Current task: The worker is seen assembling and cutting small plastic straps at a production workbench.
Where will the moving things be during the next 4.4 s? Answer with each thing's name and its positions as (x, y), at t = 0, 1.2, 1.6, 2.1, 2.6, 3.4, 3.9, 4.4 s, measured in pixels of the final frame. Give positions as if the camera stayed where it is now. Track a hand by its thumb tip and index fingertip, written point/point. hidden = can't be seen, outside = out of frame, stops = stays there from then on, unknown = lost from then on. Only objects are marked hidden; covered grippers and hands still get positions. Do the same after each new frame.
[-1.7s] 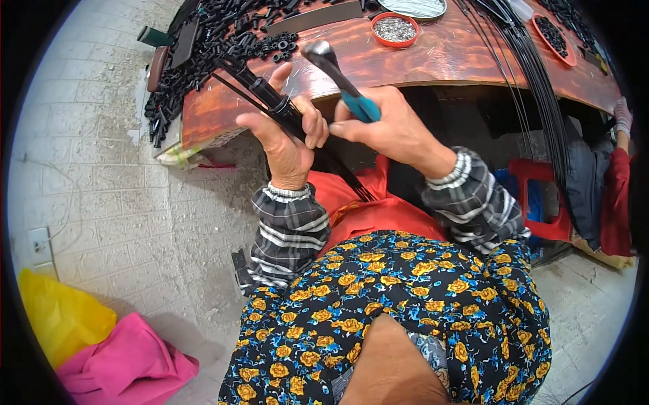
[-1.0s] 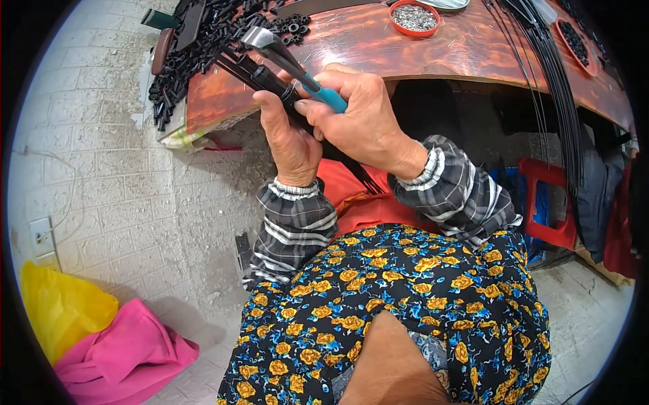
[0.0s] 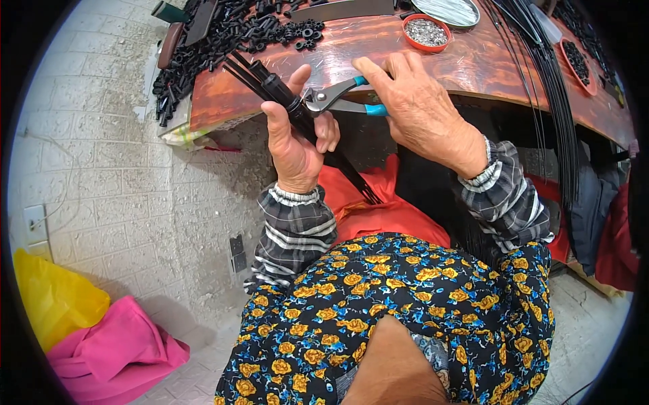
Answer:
teal-handled cutting pliers: (350, 97) (355, 80) (353, 94) (365, 84) (398, 115) (415, 140) (416, 125) (394, 110)
bundle of black umbrella ribs: (307, 127) (314, 117) (312, 115) (308, 120) (325, 124) (328, 128) (339, 122) (329, 122)
left hand: (254, 109)/(309, 68) (265, 93)/(321, 65) (265, 94)/(318, 68) (265, 109)/(314, 71) (349, 119)/(355, 89) (361, 134)/(363, 96) (370, 131)/(372, 92) (275, 89)/(364, 83)
right hand: (399, 103)/(364, 64) (405, 82)/(374, 45) (395, 105)/(381, 70) (394, 82)/(382, 59) (443, 161)/(420, 136) (439, 183)/(426, 160) (453, 161)/(446, 136) (432, 132)/(407, 98)

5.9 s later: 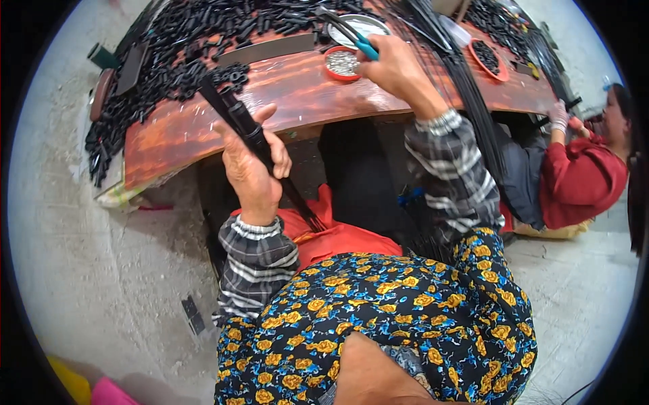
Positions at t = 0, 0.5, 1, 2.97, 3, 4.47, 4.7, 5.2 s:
teal-handled cutting pliers: (352, 35) (329, 46) (361, 28) (328, 76) (329, 75) (333, 97) (320, 80) (314, 125)
bundle of black umbrella ribs: (261, 150) (268, 146) (272, 143) (276, 152) (276, 151) (276, 152) (273, 155) (268, 158)
left hand: (211, 132)/(277, 111) (219, 123)/(284, 111) (222, 119)/(285, 108) (226, 122)/(282, 105) (226, 121)/(282, 104) (226, 124)/(282, 102) (220, 129)/(283, 100) (210, 131)/(291, 116)
right hand: (357, 69)/(364, 61) (348, 58)/(348, 55) (352, 56)/(352, 51) (284, 111)/(278, 111) (285, 111)/(279, 111) (285, 117)/(286, 113) (285, 116)/(288, 117) (341, 129)/(337, 112)

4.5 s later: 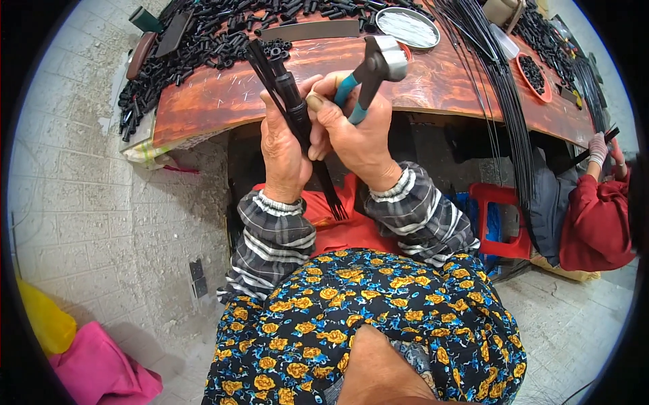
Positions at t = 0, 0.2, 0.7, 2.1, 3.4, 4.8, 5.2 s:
teal-handled cutting pliers: (365, 81) (354, 63) (343, 110) (333, 114) (389, 70) stops
bundle of black umbrella ribs: (302, 130) (298, 132) (293, 134) (289, 135) (317, 183) (322, 102) (310, 108)
left hand: (254, 95)/(315, 82) (247, 99)/(317, 80) (237, 100)/(322, 96) (238, 100)/(319, 100) (130, 163)/(146, 136) (277, 32)/(299, 35) (263, 26)/(266, 30)
right hand: (314, 95)/(316, 92) (314, 94)/(318, 96) (373, 117)/(371, 100) (358, 116)/(371, 104) (279, 210)/(259, 139) (298, 47)/(311, 48) (281, 55)/(296, 51)

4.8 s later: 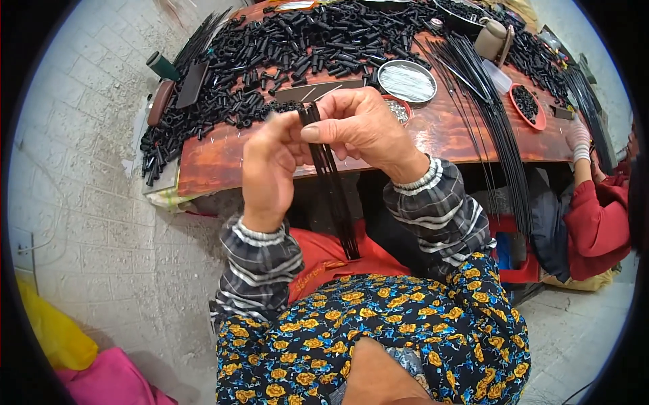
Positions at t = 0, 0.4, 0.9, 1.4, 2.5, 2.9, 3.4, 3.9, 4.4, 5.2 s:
bundle of black umbrella ribs: (330, 180) (320, 186) (317, 180) (322, 187) (327, 167) (331, 162) (340, 181) (338, 196) (318, 188) (316, 189)
black plastic notched ring: hidden hidden hidden hidden (278, 130) (270, 133) (272, 139) (257, 75) (279, 86) (276, 106)
left hand: (286, 118)/(305, 119) (273, 112)/(276, 116) (257, 107)/(272, 109) (277, 121)/(278, 119) (272, 136)/(271, 125) (275, 137)/(270, 126) (279, 141)/(271, 135) (248, 85)/(249, 70) (264, 78)/(286, 68) (260, 96)/(273, 86)
right hand: (305, 129)/(316, 128) (291, 136)/(304, 132) (288, 129)/(289, 124) (293, 135)/(325, 145) (319, 105)/(310, 103) (323, 101)/(314, 100) (323, 122)/(315, 123) (307, 138)/(300, 135) (285, 132)/(283, 130) (283, 128)/(309, 139)

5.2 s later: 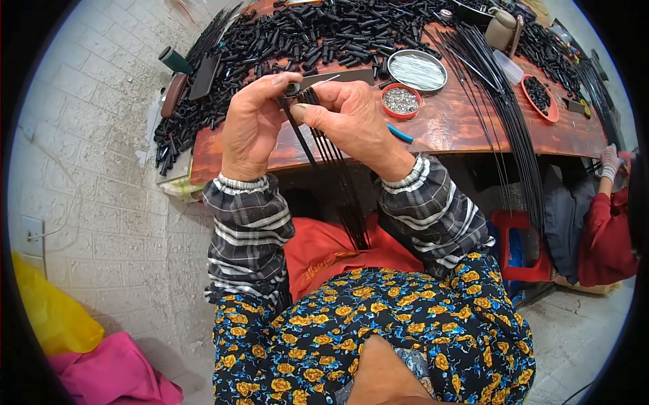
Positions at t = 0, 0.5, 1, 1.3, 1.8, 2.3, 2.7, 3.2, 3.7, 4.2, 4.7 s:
bundle of black umbrella ribs: (330, 169) (329, 170) (334, 169) (332, 170) (331, 171) (333, 171) (332, 175) (330, 183) (325, 205) (328, 217) (331, 187)
black plastic notched ring: (291, 89) (284, 89) (293, 85) (292, 86) (292, 89) (290, 92) (292, 97) (286, 113) (272, 152) (274, 167) (293, 110)
left hand: (276, 80)/(289, 71) (271, 80)/(291, 67) (276, 80)/(287, 73) (274, 82)/(289, 76) (274, 81)/(290, 76) (290, 100)/(297, 81) (287, 102)/(297, 84) (275, 122)/(297, 97) (258, 169)/(290, 137) (265, 189)/(294, 151) (287, 126)/(297, 101)
right hand: (298, 110)/(324, 121) (295, 112)/(301, 116) (297, 110)/(308, 114) (296, 111)/(305, 112) (296, 112)/(307, 113) (293, 114)/(323, 119) (302, 114)/(323, 127) (295, 131)/(319, 139) (292, 176)/(314, 172) (298, 194)/(315, 189) (296, 139)/(314, 135)

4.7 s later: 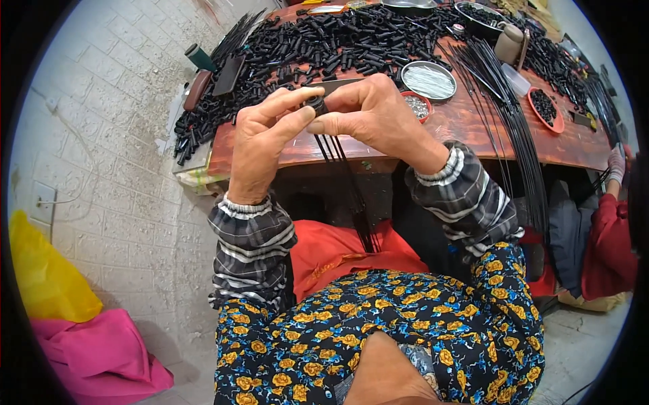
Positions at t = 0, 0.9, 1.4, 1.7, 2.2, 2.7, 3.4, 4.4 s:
teal-handled cutting pliers: (404, 128) (404, 128) (404, 128) (404, 128) (404, 128) (404, 128) hidden (349, 155)
bundle of black umbrella ribs: (344, 175) (355, 165) (362, 170) (351, 171) (319, 137) (314, 162) (323, 176) (291, 192)
black plastic notched ring: (314, 103) (346, 87) (355, 94) (338, 98) (284, 72) (279, 119) (292, 137) (271, 169)
left hand: (308, 117)/(318, 97) (336, 99)/(340, 98) (347, 101)/(351, 88) (333, 111)/(353, 88) (311, 83)/(294, 63) (246, 107)/(308, 112) (262, 134)/(304, 146) (250, 172)/(284, 164)
right hand: (315, 130)/(331, 128) (346, 109)/(341, 102) (359, 121)/(353, 128) (347, 118)/(341, 137) (313, 143)/(303, 131) (310, 170)/(306, 172) (313, 140)/(310, 119) (361, 171)/(350, 156)

